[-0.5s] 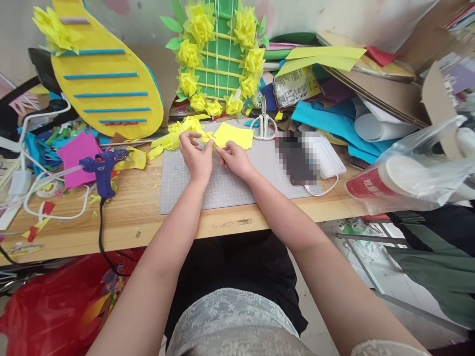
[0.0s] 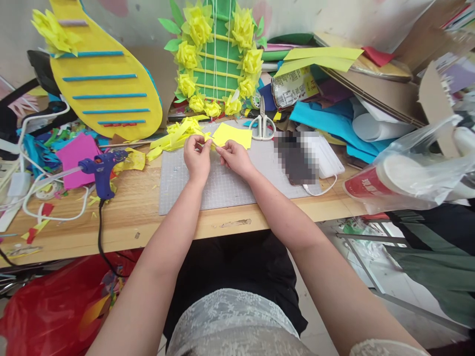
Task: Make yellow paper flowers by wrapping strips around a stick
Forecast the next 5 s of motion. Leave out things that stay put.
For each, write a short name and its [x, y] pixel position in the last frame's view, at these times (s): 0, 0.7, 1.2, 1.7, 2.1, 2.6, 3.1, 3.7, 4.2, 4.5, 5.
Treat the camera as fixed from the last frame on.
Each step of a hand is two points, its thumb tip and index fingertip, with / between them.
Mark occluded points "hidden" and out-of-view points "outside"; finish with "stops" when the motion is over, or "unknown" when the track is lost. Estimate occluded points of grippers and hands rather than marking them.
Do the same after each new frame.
left hand: [211, 139]/[205, 142] [205, 136]/[200, 139] [210, 141]/[196, 138] [202, 139]/[194, 141] [201, 140]/[187, 143] [209, 139]/[191, 139] [211, 141]/[194, 138] [206, 139]/[191, 141] [208, 145]/[195, 136] [207, 145]/[193, 136] [202, 142]/[188, 138]
right hand: [214, 146]/[223, 152] [219, 141]/[224, 150] [217, 145]/[224, 152] [216, 149]/[223, 154] [214, 152]/[222, 157] [216, 151]/[222, 154] [214, 155]/[223, 156] [214, 157]/[223, 158] [213, 156]/[222, 157] [213, 157]/[222, 158] [214, 153]/[221, 155]

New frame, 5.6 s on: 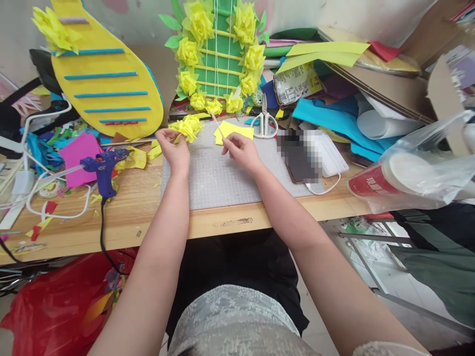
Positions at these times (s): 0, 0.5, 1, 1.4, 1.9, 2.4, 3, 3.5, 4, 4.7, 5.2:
yellow paper flower: [189, 128] [217, 139] [224, 136] stops
thin wooden stick: [220, 130] [234, 124] [238, 126] [237, 126] [236, 125] [236, 124] [236, 124] [237, 122] [231, 122] stops
left hand: [185, 134]/[171, 132] [211, 143]/[202, 134] [222, 146]/[212, 136] [220, 144]/[211, 136] [217, 146]/[210, 137] [212, 143]/[200, 137] [224, 142]/[210, 136] [218, 143]/[215, 144] [220, 146]/[222, 146] [221, 145]/[220, 146] [219, 146]/[223, 142]
right hand: [221, 140]/[224, 147] [228, 145]/[229, 138] [233, 143]/[233, 138] [231, 142]/[233, 138] [232, 142]/[233, 138] [227, 145]/[229, 141] [228, 140]/[230, 138] [229, 138]/[232, 135] [226, 141]/[226, 139] [224, 139]/[226, 140] [229, 138]/[228, 138]

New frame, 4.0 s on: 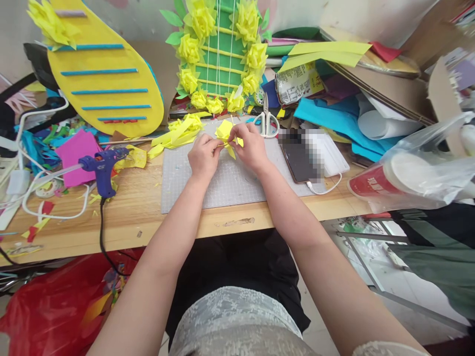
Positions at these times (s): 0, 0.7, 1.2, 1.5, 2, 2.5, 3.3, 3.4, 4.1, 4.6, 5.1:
thin wooden stick: [233, 121] [229, 120] [231, 120] [231, 120] [221, 121] [224, 121] [225, 122] [225, 122] [225, 123] [224, 124] [244, 121]
left hand: [222, 145]/[224, 145] [223, 144]/[222, 146] [220, 145]/[225, 141] [221, 146]/[225, 143] [216, 139]/[217, 138] [216, 140]/[218, 138] [217, 144]/[219, 141] [215, 144]/[218, 140] [215, 145]/[218, 141] [220, 142]/[220, 141] [215, 139]/[213, 140]
right hand: [228, 141]/[228, 138] [226, 138]/[228, 140] [231, 137]/[230, 138] [231, 137]/[230, 138] [219, 145]/[220, 140] [223, 140]/[223, 141] [225, 141]/[224, 140] [225, 142]/[225, 140] [225, 142]/[224, 138] [224, 144]/[225, 143] [231, 132]/[238, 128]

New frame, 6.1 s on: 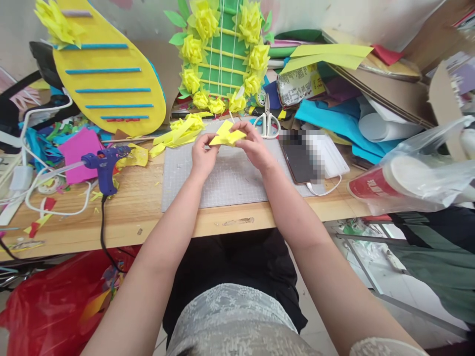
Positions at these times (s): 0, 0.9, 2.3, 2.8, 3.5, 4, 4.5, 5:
thin wooden stick: [232, 119] [237, 122] [245, 117] [244, 117] [242, 117] [250, 113] [245, 110] [239, 111]
left hand: [221, 140]/[220, 139] [227, 146]/[229, 146] [223, 143]/[221, 142] [224, 140]/[220, 140] [219, 135]/[216, 137] [224, 138]/[218, 140] [220, 136]/[223, 138] [218, 136]/[218, 137]
right hand: [232, 139]/[236, 129] [230, 138]/[237, 135] [248, 120]/[246, 125] [227, 137]/[236, 130] [226, 142]/[234, 125] [228, 137]/[238, 120] [226, 137]/[232, 122] [223, 139]/[227, 126]

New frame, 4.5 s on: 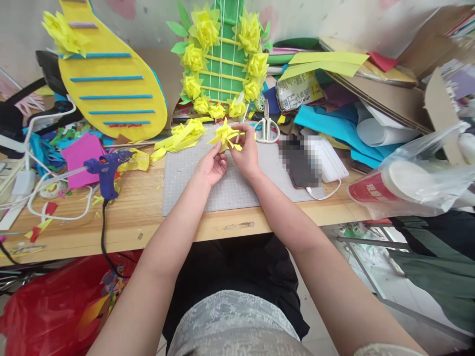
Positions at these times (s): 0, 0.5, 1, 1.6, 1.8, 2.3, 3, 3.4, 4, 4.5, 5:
thin wooden stick: [245, 116] [239, 117] [220, 137] [219, 138] [219, 141] [220, 146] [221, 146] [218, 145] [222, 150] [221, 145] [217, 147]
left hand: [221, 141]/[223, 142] [218, 141]/[219, 142] [213, 137]/[213, 139] [222, 147]/[224, 137] [223, 143]/[224, 137] [220, 141]/[219, 140] [215, 138]/[213, 140] stops
right hand: [226, 142]/[232, 127] [223, 144]/[228, 131] [224, 145]/[226, 142] [227, 140]/[231, 145] [226, 139]/[231, 147] [221, 142]/[225, 156] [221, 146]/[224, 156] [219, 147]/[227, 151] [223, 146]/[229, 149] [221, 145]/[228, 147] [217, 149]/[223, 152]

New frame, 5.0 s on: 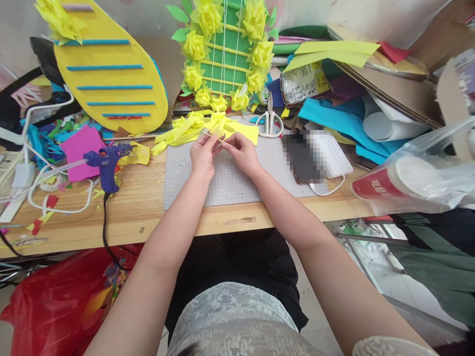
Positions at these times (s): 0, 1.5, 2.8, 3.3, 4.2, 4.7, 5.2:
yellow paper flower: [217, 126] [210, 130] [205, 125] [204, 125] [213, 124] stops
left hand: [217, 133]/[216, 132] [213, 130]/[210, 134] [217, 132]/[203, 131] [215, 132]/[212, 136] [217, 129]/[208, 130] stops

